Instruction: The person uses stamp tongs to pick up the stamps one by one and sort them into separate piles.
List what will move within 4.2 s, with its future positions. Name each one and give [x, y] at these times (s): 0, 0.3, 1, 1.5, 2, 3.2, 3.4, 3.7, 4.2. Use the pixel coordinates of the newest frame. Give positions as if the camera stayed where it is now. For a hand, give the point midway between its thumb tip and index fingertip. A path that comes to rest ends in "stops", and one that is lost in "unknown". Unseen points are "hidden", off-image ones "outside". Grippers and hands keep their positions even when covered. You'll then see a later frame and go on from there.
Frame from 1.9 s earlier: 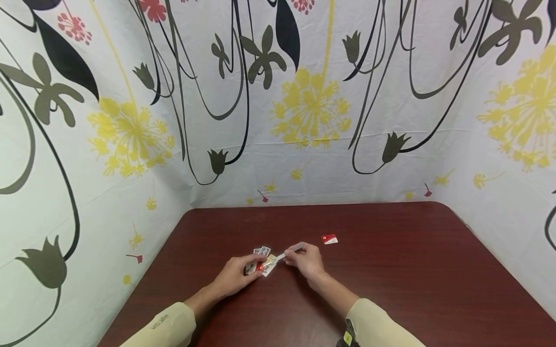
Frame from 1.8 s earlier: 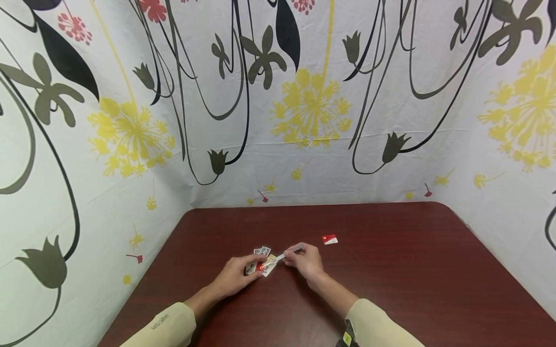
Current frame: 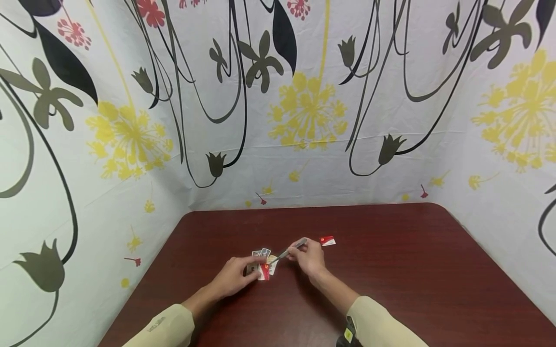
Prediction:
metal stamp tongs: [287, 252] [287, 251] [286, 251] [287, 251] [286, 253] [293, 263] [293, 263] [293, 262] [298, 258]
right hand: [294, 249] [294, 248] [295, 248] [294, 248] [295, 249] [301, 259] [302, 259] [302, 258] [306, 255]

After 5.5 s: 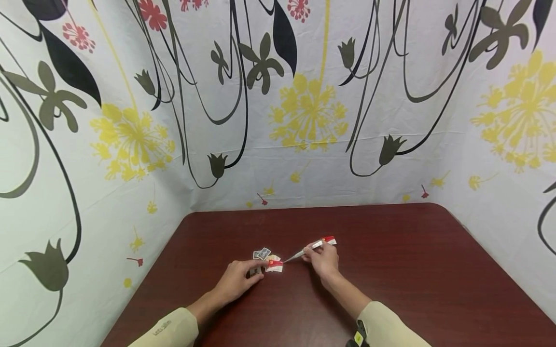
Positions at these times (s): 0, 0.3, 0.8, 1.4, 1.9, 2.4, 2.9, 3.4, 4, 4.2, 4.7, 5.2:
metal stamp tongs: [302, 252] [302, 251] [302, 251] [302, 252] [301, 253] [303, 250] [307, 251] [316, 248] [337, 245] [345, 244] [360, 239] [364, 233]
red and white stamp: [275, 266] [275, 266] [274, 266] [274, 266] [274, 265] [275, 264] [279, 264] [287, 259] [307, 257] [314, 254] [329, 248] [336, 247]
right hand: [310, 249] [310, 249] [310, 248] [308, 249] [308, 250] [311, 248] [315, 248] [325, 244] [347, 242] [354, 241] [368, 235] [373, 231]

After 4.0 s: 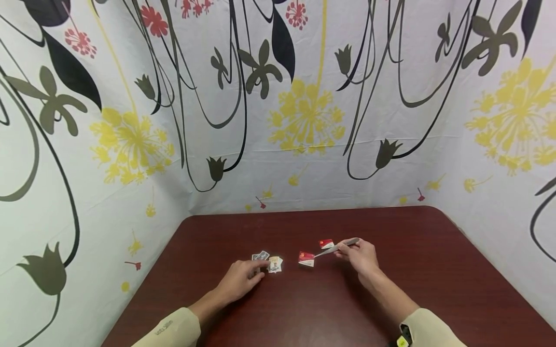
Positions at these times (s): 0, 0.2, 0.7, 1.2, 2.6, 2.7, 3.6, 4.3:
metal stamp tongs: [335, 248] [343, 246] [358, 241] [362, 235] [356, 232] [355, 232] [359, 230] [352, 228]
red and white stamp: [306, 259] [312, 256] [327, 250] [334, 249] stops
right hand: [345, 244] [351, 243] [366, 237] [370, 233] [361, 229] [361, 228] [366, 226] [359, 225]

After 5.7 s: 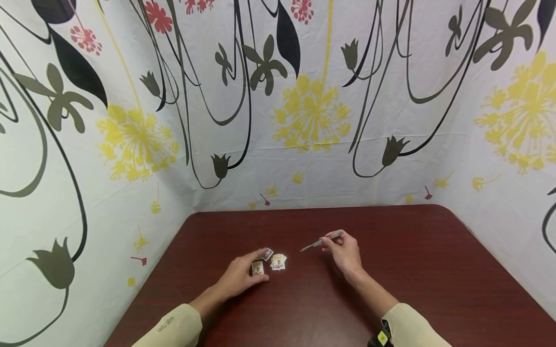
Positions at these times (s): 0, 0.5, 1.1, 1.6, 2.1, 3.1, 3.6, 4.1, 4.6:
metal stamp tongs: [321, 241] [316, 244] [307, 248] [300, 253] [286, 258] [268, 265] [265, 267] stops
left hand: [273, 263] [266, 265] [262, 269] [265, 269] [256, 273] [243, 280] stops
right hand: [329, 238] [324, 240] [314, 244] [307, 249] [294, 253] [277, 261] [272, 264] stops

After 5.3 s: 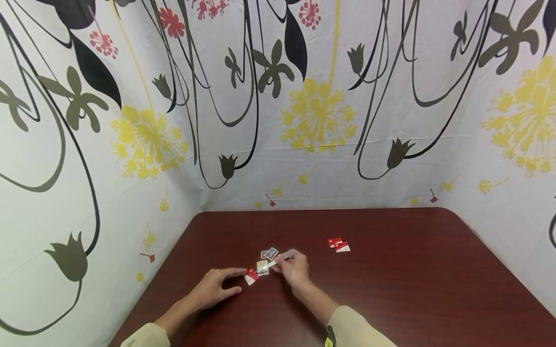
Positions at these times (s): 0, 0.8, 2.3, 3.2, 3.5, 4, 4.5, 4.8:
metal stamp tongs: [275, 263] [289, 256] [304, 248] [311, 253] [309, 254] [308, 252] [310, 249] [312, 248]
red and white stamp: [251, 277] [264, 267] [280, 263] [282, 263] [282, 263] [282, 262] stops
left hand: [250, 280] [268, 266] [281, 269] [281, 270] [281, 270] [281, 269] [283, 269] [281, 259]
right hand: [282, 259] [297, 253] [310, 245] [317, 251] [315, 252] [315, 250] [316, 246] [319, 244]

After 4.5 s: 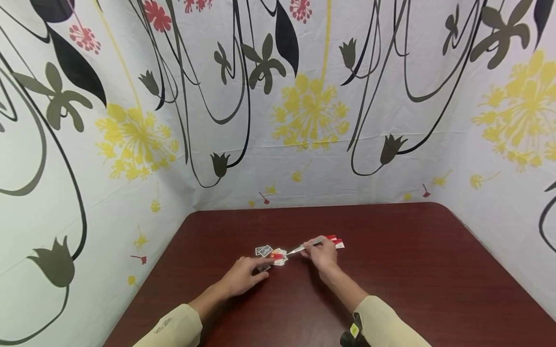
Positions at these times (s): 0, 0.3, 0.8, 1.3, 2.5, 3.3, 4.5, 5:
metal stamp tongs: [304, 247] [306, 246] [307, 245] [308, 245] [311, 246] [333, 242] [370, 236] [369, 236]
red and white stamp: [276, 259] [279, 258] [280, 258] [282, 259] [284, 261] [304, 252] [341, 248] [343, 248]
left hand: [277, 268] [275, 258] [283, 253] [287, 257] [284, 261] stops
right hand: [310, 244] [313, 242] [315, 241] [316, 242] [318, 244] [342, 239] [378, 234] [377, 233]

